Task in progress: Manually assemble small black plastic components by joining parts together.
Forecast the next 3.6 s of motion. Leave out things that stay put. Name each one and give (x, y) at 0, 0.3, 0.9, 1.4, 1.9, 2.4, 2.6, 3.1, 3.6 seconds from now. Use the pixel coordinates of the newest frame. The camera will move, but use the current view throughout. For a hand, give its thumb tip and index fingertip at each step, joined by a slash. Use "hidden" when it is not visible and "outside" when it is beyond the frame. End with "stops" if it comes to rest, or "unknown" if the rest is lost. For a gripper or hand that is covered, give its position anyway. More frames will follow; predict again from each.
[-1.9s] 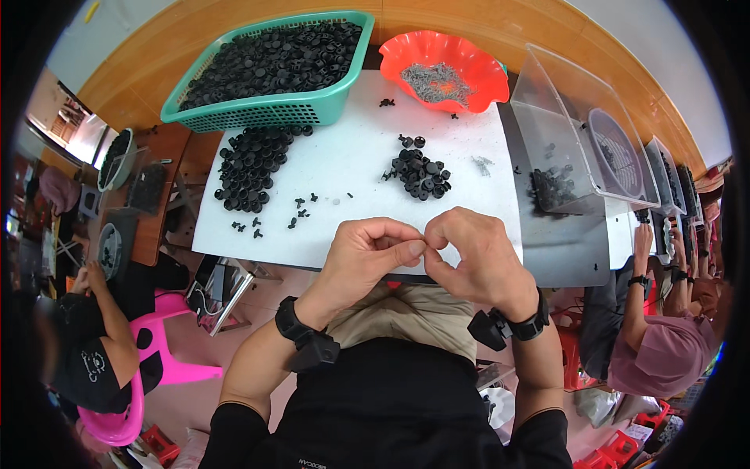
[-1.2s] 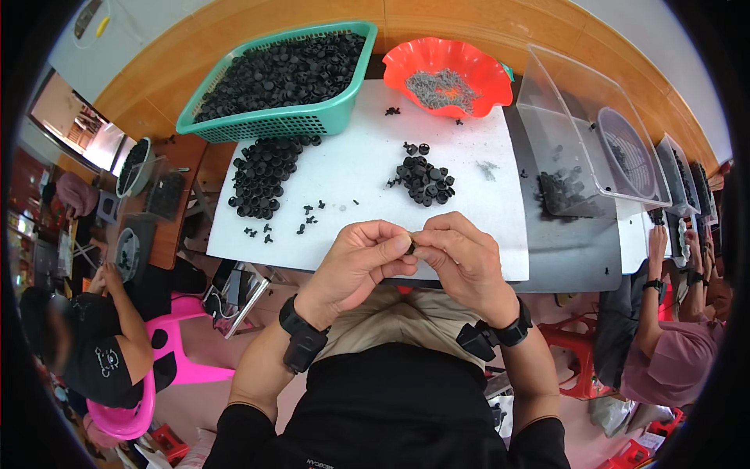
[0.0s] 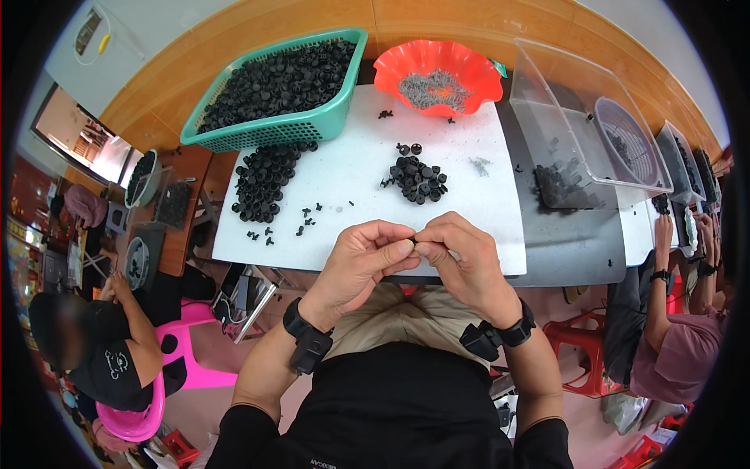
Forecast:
left hand: (404, 244)/(412, 234) (402, 244)/(410, 233) (397, 232)/(412, 232) (395, 233)/(411, 232) (394, 234)/(406, 232) (398, 232)/(408, 224) (400, 232)/(409, 219) (393, 227)/(403, 220) (394, 225)/(402, 222)
right hand: (421, 249)/(420, 240) (417, 256)/(418, 238) (409, 251)/(416, 227) (408, 251)/(413, 229) (407, 251)/(416, 234) (409, 249)/(412, 221) (412, 248)/(412, 220) (410, 242)/(417, 225) (412, 239)/(420, 224)

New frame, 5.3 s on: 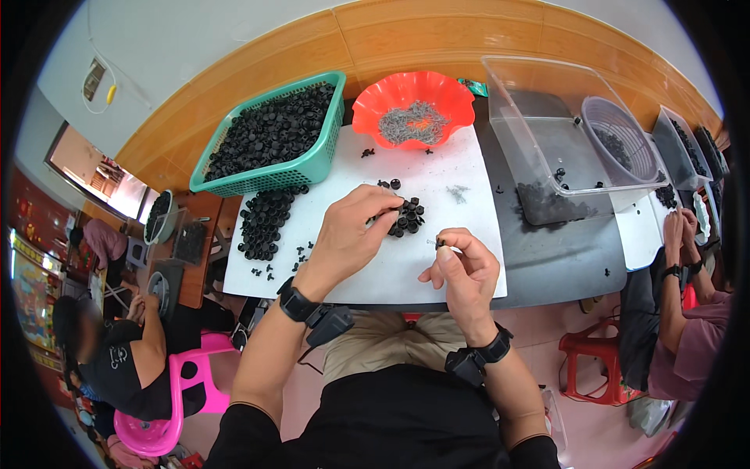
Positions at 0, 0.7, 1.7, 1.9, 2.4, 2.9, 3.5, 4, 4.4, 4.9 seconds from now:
small black plastic clip: (439, 243) (434, 245) (415, 254) (408, 257) (404, 260) stops
thin metal pin: (431, 242) (426, 243) (421, 256) (416, 260) hidden hidden hidden hidden hidden hidden
round black plastic cap: hidden (383, 232) (394, 251) (394, 252) stops
left hand: (393, 218)/(399, 205) (368, 234)/(380, 224) (381, 255)/(390, 238) (380, 256)/(390, 241) (382, 261)/(391, 247) stops
right hand: (441, 250)/(434, 243) (435, 253)/(429, 245) (412, 263)/(414, 250) (406, 267)/(410, 252) stops

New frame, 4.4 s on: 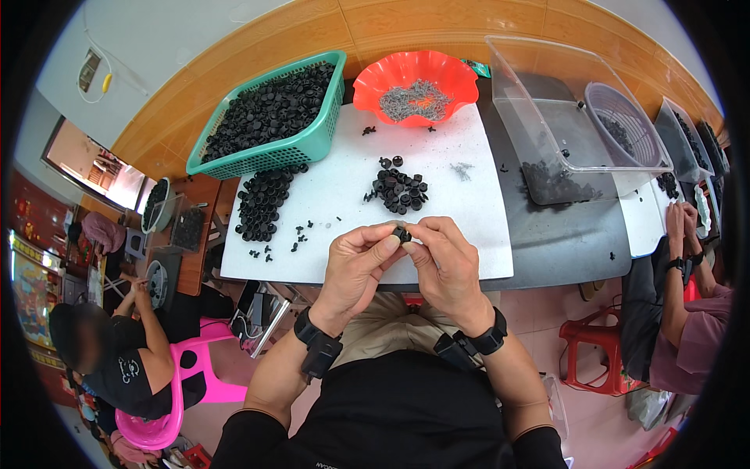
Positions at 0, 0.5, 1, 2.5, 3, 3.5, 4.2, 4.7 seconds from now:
small black plastic clip: (405, 237) (406, 237) (408, 240) (404, 246) (407, 247) (410, 249) (413, 250) (413, 255)
round black plastic cap: (401, 234) (401, 235) (403, 237) (401, 243) (404, 246) (407, 248) (409, 247) (411, 254)
left hand: (389, 240)/(396, 228) (391, 242)/(398, 229) (394, 247)/(400, 234) (391, 248)/(397, 238) (396, 252)/(401, 241) (395, 253)/(401, 242) (400, 254)/(403, 244) (402, 257)/(400, 249)
right hand: (409, 243)/(409, 225) (409, 244)/(411, 228) (409, 248)/(412, 234) (410, 251)/(414, 239) (411, 251)/(417, 243) (410, 254)/(410, 234) (412, 255)/(412, 233) (413, 261)/(408, 240)

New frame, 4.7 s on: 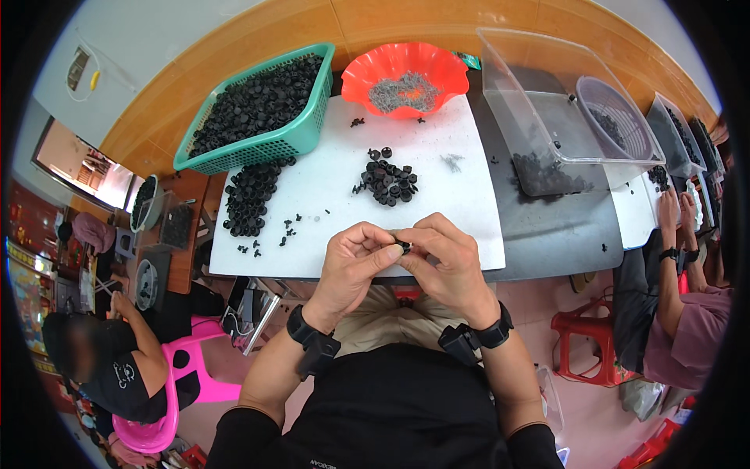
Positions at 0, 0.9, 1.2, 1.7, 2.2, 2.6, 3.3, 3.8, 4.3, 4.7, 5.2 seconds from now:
round black plastic cap: (402, 246) (410, 246) (414, 244) (419, 242) (388, 221) hidden hidden hidden hidden hidden hidden
left hand: (393, 249)/(390, 241) (399, 248)/(400, 240) (402, 247)/(403, 238) (409, 244)/(410, 236) (386, 229)/(383, 222) (242, 123)/(237, 126) (291, 184)/(289, 180) (360, 198)/(355, 188) (367, 204)/(360, 193) (366, 203)/(360, 194) (369, 206)/(363, 199)
right hand: (404, 254)/(399, 232) (405, 254)/(406, 240) (407, 251)/(407, 240) (412, 249)/(412, 233) (411, 248)/(414, 227) (414, 246)/(415, 235) (412, 246)/(412, 239) (413, 243)/(414, 236) (430, 182)/(429, 172) (415, 154)/(401, 141) (407, 162)/(397, 151)

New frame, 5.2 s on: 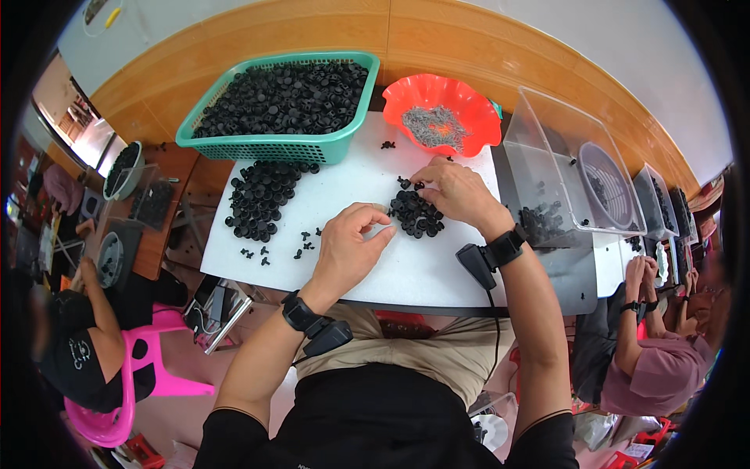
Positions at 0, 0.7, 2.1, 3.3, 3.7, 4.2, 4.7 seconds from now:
round black plastic cap: (418, 185) (400, 236) (398, 244) hidden hidden hidden hidden
thin metal pin: hidden hidden (471, 205) (453, 228) (456, 232) stops
left hand: (390, 231)/(385, 223) (384, 232)/(389, 227) (393, 252)/(396, 241) (402, 261)/(404, 253) (417, 248)/(419, 237) (432, 230)/(433, 217) (431, 233)/(436, 222)
right hand: (427, 194)/(419, 181) (397, 250)/(398, 228) (480, 213)/(478, 206) (464, 232)/(461, 226) stops

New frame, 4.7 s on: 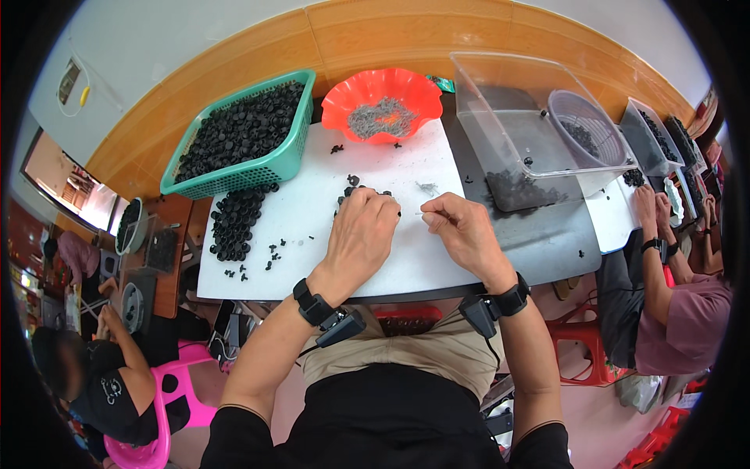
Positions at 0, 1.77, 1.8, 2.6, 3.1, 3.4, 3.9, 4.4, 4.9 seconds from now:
thin metal pin: (420, 213) (416, 240) (416, 240) (421, 243) (424, 243) (423, 245) (421, 248) stops
left hand: (392, 222)/(394, 210) (400, 246)/(402, 233) (399, 246)/(401, 233) (406, 253)/(410, 231) (410, 254)/(412, 233) (412, 257)/(410, 240) (414, 259)/(408, 242) (404, 252)/(404, 243) (408, 254)/(407, 247)
right hand: (427, 217)/(426, 210) (413, 250)/(408, 232) (413, 251)/(408, 232) (415, 253)/(411, 235) (420, 251)/(414, 235) (421, 253)/(413, 237) (421, 257)/(419, 239) stops

